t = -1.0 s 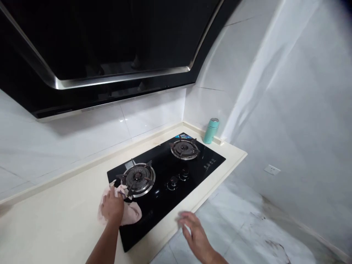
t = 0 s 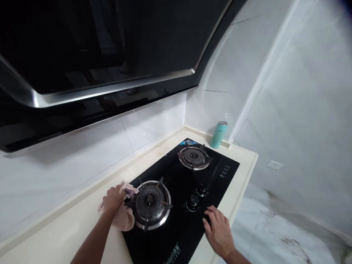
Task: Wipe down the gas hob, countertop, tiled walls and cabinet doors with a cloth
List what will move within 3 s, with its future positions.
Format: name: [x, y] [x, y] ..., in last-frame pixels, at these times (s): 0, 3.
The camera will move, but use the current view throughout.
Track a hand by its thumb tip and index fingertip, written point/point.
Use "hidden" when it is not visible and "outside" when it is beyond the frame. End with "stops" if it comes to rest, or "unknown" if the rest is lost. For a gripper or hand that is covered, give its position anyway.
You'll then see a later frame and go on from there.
left hand: [123, 190]/[123, 187] [116, 217]/[115, 214]

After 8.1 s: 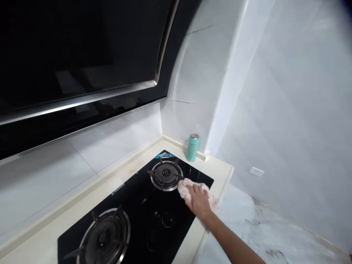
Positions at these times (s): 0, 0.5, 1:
pale pink cloth: [194, 192] [224, 174] [195, 227]
right hand: [186, 197]/[186, 185] [217, 171]/[224, 169] [192, 238]/[197, 227]

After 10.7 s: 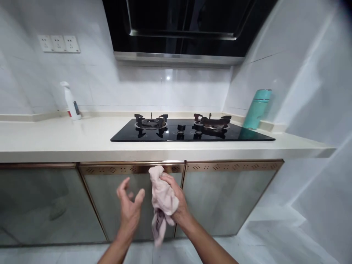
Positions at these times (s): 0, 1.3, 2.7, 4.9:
pale pink cloth: hidden [142, 176] [196, 170] hidden
left hand: [144, 186]/[133, 177] [138, 176]/[137, 167] [187, 171]/[190, 161] [176, 178]/[183, 166]

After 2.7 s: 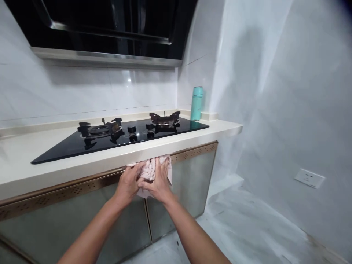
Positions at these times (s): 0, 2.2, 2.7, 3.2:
pale pink cloth: [152, 172] hidden hidden [160, 183]
left hand: [142, 176]/[145, 165] [138, 185]/[139, 172] [135, 184]/[139, 170] [136, 212]/[134, 193]

